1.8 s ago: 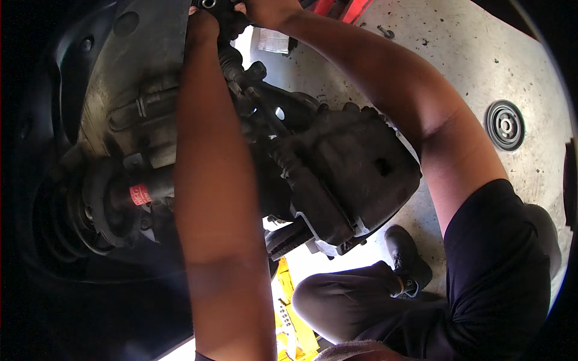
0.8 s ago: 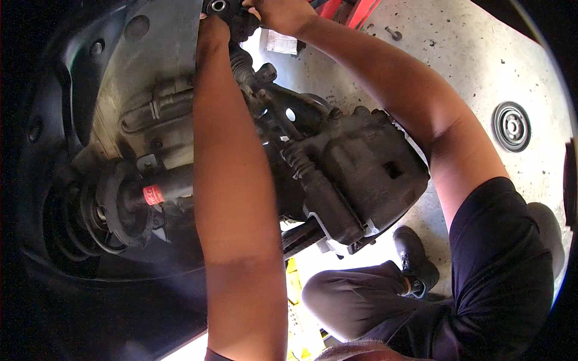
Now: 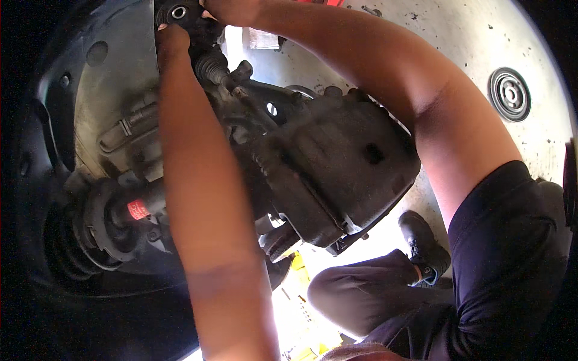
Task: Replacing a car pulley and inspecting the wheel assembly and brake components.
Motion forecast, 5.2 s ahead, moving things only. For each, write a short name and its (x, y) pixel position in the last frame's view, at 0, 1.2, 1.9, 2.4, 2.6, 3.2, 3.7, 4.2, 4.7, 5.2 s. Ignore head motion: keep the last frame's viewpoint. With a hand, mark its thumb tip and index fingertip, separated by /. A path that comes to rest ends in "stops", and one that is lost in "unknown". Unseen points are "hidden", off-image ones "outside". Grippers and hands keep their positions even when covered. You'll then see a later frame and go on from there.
left hand: (171, 31)/(168, 33) (154, 41)/(172, 41) (167, 32)/(190, 36) (163, 34)/(175, 40) (171, 29)/(162, 46) (193, 29)/(187, 33) (181, 19)/(176, 34) (188, 10)/(173, 25) (179, 24)/(176, 29) (168, 40)/(167, 44)
right hand: (214, 8)/(217, 7) (207, 14)/(210, 15) (212, 10)/(215, 10) (213, 10)/(216, 9) (211, 6)/(213, 5) (230, 7)/(234, 10) (206, 12)/(210, 12) (220, 5)/(222, 5) (209, 18)/(210, 12) (202, 17)/(208, 9)

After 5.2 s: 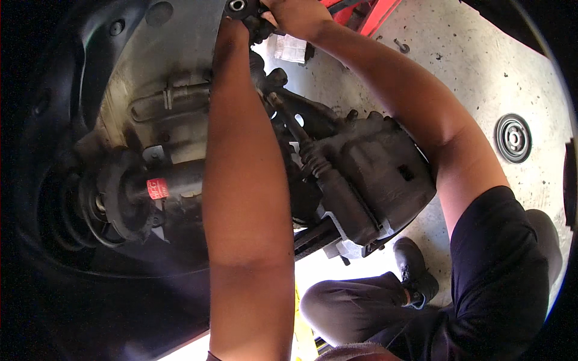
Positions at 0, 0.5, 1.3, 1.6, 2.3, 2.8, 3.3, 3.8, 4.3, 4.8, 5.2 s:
left hand: (219, 24)/(215, 28) (222, 23)/(218, 22) (246, 5)/(234, 11) (206, 21)/(198, 23) (224, 22)/(220, 20) (214, 20)/(211, 23) (226, 20)/(224, 20) (237, 20)/(230, 16) (232, 24)/(221, 23) (246, 23)/(236, 24) (269, 18)/(269, 23)
right hand: (268, 11)/(274, 5) (270, 8)/(275, 5) (282, 6)/outside (260, 12)/(262, 5) (277, 11)/(281, 5) (268, 10)/(272, 5) (274, 11)/(280, 4) (276, 8)/(276, 2) (345, 61)/(349, 56) (383, 206)/(403, 177) (347, 264)/(382, 220)

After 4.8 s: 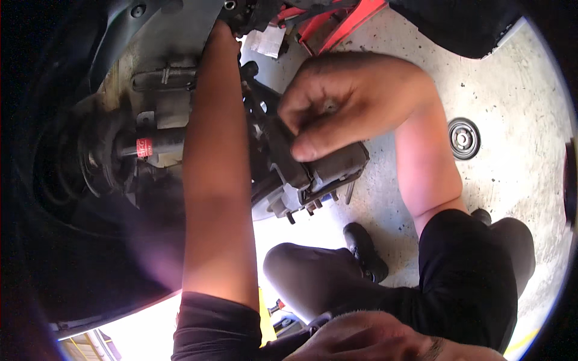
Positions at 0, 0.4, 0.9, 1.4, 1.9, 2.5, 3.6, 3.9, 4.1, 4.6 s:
small metal bolt: (331, 106) (414, 155) hidden hidden hidden hidden hidden hidden hidden hidden
left hand: (223, 23)/(214, 23) (244, 21)/(243, 25) (353, 169)/(346, 150) unknown
right hand: (298, 159)/(320, 147) (278, 202)/(306, 178) (409, 187)/(419, 201) unknown

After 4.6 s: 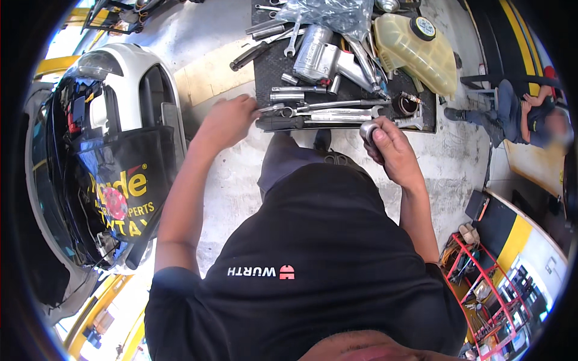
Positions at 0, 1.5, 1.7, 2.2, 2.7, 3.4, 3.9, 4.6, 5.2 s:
chrome ratchet wrench with dark handle: (370, 135) (391, 147) (395, 136) (404, 145) (399, 144) (491, 156) (340, 135) (220, 319) (189, 337)
chrome socket extension bar: (270, 108) (363, 138) (366, 122) (376, 135) (374, 134) (470, 134) (280, 118) (228, 328) (195, 344)
small chrome socket: hidden outside outside outside outside outside (253, 122) (234, 322) (199, 345)
blue and black spray can: (387, 4) (387, 4) (387, 4) (387, 4) (409, 9) (421, 12) hidden hidden hidden
left hand: (259, 114)/(251, 111) (352, 126)/(332, 146) (362, 108)/(337, 132) outside outside outside (247, 120)/(276, 120) (233, 321)/(239, 316) (200, 343)/(201, 340)
right hand: (375, 129)/(366, 134) (410, 143)/(364, 136) (385, 159)/(368, 126) (397, 161)/(387, 148) (388, 159)/(383, 145) (486, 179)/(486, 152) (345, 107)/(329, 76) (229, 319)/(225, 318) (195, 338)/(195, 338)

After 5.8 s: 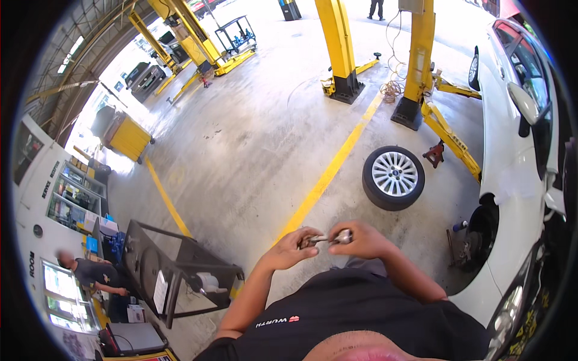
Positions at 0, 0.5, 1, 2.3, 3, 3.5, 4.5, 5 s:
chrome ratchet wrench with dark handle: (344, 237) (349, 102) (350, 58) (397, 26) (416, 14) (418, 12) (406, 13) (402, 13)
chrome socket extension bar: (321, 240) (338, 107) (341, 62) (394, 27) (412, 13) (415, 11) hidden hidden
small chrome socket: (307, 241) (333, 106) (337, 62) hidden hidden hidden hidden hidden
left hand: (317, 241)/(320, 240) (332, 106)/(334, 118) (336, 63)/(337, 71) (395, 27)/(392, 30) (411, 13)/(408, 15) (414, 10)/(413, 13) (405, 14)/(407, 17) (403, 17)/(400, 17)
right hand: (333, 250)/(332, 241) (342, 106)/(342, 104) (343, 59)/(345, 60) (394, 24)/(396, 26) (414, 13)/(414, 13) (416, 11)/(416, 12) (408, 13)/(407, 14) (401, 11)/(399, 13)

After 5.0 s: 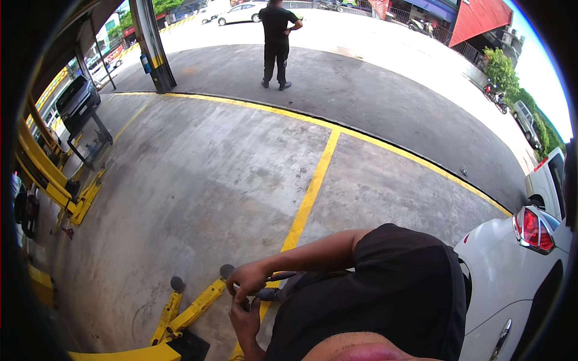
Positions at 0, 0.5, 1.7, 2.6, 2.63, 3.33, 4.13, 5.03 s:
chrome ratchet wrench with dark handle: (253, 283) (197, 329) outside hidden hidden hidden hidden hidden
left hand: (254, 301)/(246, 297) (201, 344)/(191, 340) outside outside outside unknown
right hand: (241, 301)/(238, 296) (182, 354)/(186, 345) outside unknown

